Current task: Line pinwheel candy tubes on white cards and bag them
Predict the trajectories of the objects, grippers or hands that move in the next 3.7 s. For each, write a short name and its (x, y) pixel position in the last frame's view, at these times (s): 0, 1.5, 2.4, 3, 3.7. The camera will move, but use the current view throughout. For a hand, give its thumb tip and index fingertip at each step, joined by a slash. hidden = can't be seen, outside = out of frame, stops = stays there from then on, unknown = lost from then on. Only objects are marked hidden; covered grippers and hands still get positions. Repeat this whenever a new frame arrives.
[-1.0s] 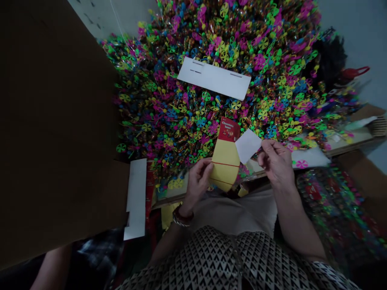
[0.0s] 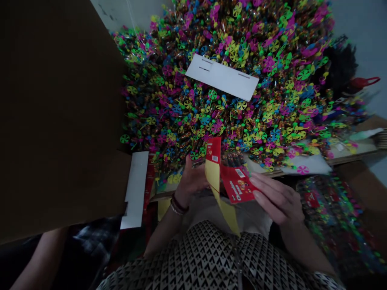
yellow backing strip with red labels: (215, 177) hidden (152, 172) stops
red label sticker: (238, 184) (224, 180) (218, 175) (219, 168) (219, 168)
clear bag of pinwheel candy tubes: (233, 164) (233, 164) (213, 178) (219, 175) (219, 170)
right hand: (255, 198)/(249, 199) (234, 187)/(234, 183) (218, 170)/(218, 174) (211, 165)/(211, 167) (226, 146)/(219, 138)

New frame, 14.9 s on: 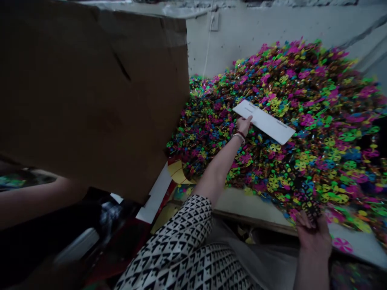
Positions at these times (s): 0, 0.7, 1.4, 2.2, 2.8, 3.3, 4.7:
white slotted card: (264, 122) (232, 196) (227, 197) (229, 206) (228, 204) (228, 205) (231, 195)
black plastic clip rack: (306, 193) (303, 219) (264, 203) (263, 204) (247, 195) (245, 190) (245, 208)
left hand: (254, 115)/(252, 117) (219, 202)/(216, 202) (208, 199)/(204, 198) (204, 201)/(201, 194) (209, 202)/(202, 193) (223, 221)/(224, 197) (222, 181)/(225, 181)
right hand: (319, 218)/(318, 222) (320, 238)/(316, 235) (284, 219)/(281, 216) (282, 224)/(277, 221) (265, 202)/(263, 205) (265, 195)/(265, 197) (281, 226)/(281, 229)

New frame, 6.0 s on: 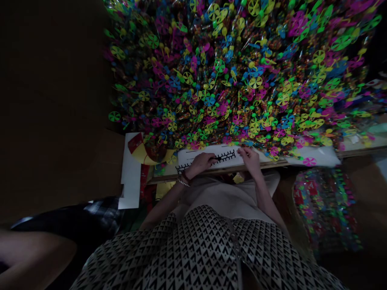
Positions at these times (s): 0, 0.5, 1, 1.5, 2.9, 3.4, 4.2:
candy tube with green pinwheel: hidden hidden (244, 157) (232, 154) stops
candy tube with blue pinwheel: hidden hidden (254, 148) (254, 148) (249, 143) (252, 152) (226, 153)
right hand: (238, 150)/(236, 156) (244, 149)/(246, 146) (243, 160)/(243, 153) (234, 162)/(233, 153) (246, 145)/(245, 141) (256, 150)/(257, 143) (229, 168)/(227, 157)

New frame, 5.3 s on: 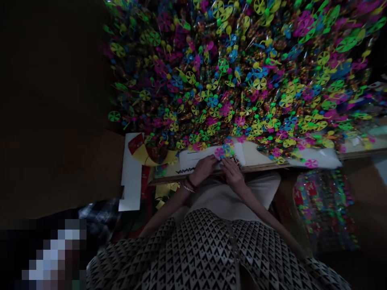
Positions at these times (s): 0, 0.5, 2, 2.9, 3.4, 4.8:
left hand: (218, 163)/(219, 164) (215, 164)/(218, 165) (209, 165)/(209, 165) (207, 165)/(208, 166) (203, 169)/(203, 171) (202, 170)/(202, 170)
right hand: (227, 171)/(219, 167) (225, 170)/(219, 160) (217, 167)/(216, 158) (212, 166)/(210, 158) (217, 146)/(214, 144) (210, 139)/(205, 134)

